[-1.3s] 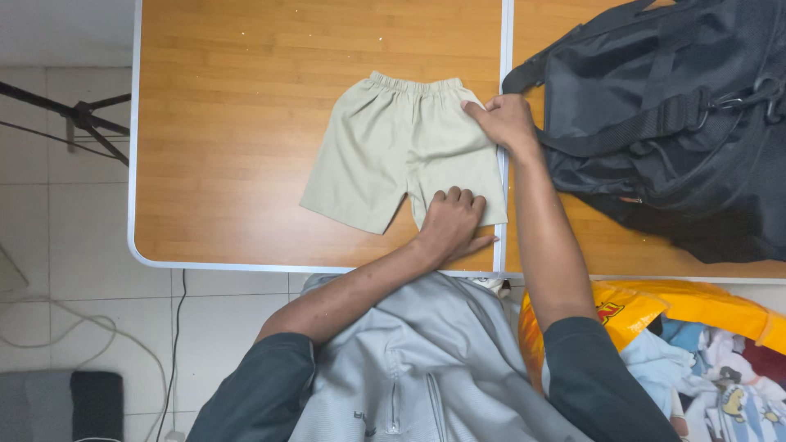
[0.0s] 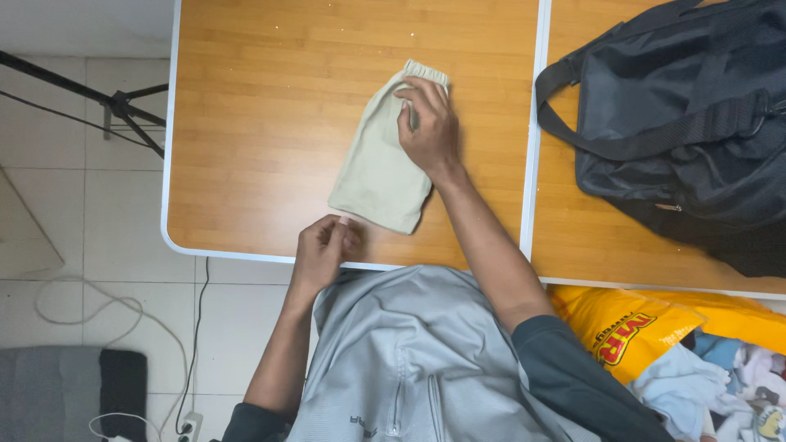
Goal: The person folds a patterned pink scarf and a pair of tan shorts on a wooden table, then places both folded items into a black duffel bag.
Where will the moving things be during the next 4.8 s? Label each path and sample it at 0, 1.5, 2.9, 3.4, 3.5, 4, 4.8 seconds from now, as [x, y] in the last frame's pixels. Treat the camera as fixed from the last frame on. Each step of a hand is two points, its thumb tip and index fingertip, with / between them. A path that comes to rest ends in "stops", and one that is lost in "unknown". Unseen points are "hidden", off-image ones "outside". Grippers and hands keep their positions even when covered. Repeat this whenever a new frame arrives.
tan shorts: [388, 157] [421, 136] [446, 47] [421, 145] [419, 147] [417, 147] [408, 137]
left hand: [345, 221]/[359, 228] [439, 195]/[435, 146] [397, 87]/[384, 63] [387, 176]/[374, 154] [384, 180]/[375, 161] [400, 150]/[378, 128] [388, 146]/[371, 124]
right hand: [406, 109]/[401, 93] [408, 105]/[399, 64] [483, 88]/[492, 66] [460, 169]/[470, 171] [459, 172]/[471, 174] [439, 143]/[456, 127] [427, 124]/[438, 97]

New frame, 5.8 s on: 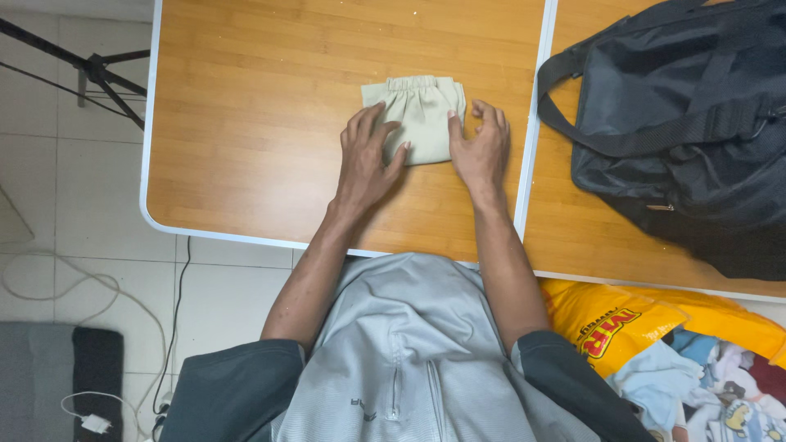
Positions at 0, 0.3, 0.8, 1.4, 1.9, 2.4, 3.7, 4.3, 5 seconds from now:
tan shorts: [418, 120] [418, 127] [421, 126] [428, 133] [458, 143] outside outside [664, 194] [659, 122]
black duffel bag: [695, 133] [695, 133] [695, 133] [695, 133] [695, 133] [695, 133] outside outside [688, 169]
left hand: [407, 150]/[399, 126] [404, 138]/[393, 119] [405, 128]/[383, 107] [408, 121]/[378, 85] [440, 131]/[413, 72] [630, 34]/outside [650, 164]/[616, 164] [745, 206]/[690, 145] [732, 63]/[749, 49]
right hand: [450, 119]/[474, 106] [439, 133]/[459, 124] [446, 129]/[441, 100] [461, 146]/[454, 110] [485, 138]/[485, 107] outside outside [674, 224]/[644, 189] [691, 117]/[696, 109]

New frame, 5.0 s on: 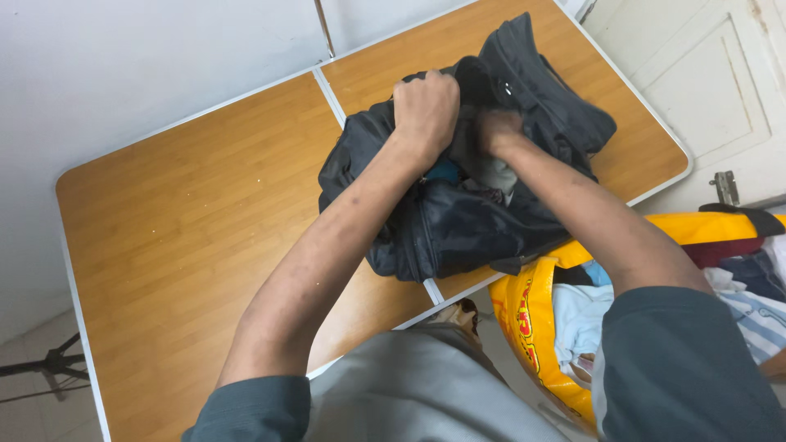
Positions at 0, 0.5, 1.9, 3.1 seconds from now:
tan shorts: [473, 145] [461, 125] [518, 115] [518, 115]
black duffel bag: [464, 172] [473, 155] [460, 162] [511, 141]
left hand: [433, 107]/[435, 96] [439, 46]/[424, 48] [454, 89]/[427, 90] [491, 248]/[452, 191]
right hand: [483, 132]/[484, 126] [479, 123]/[488, 111] [479, 176]/[478, 169] [567, 215]/[532, 160]

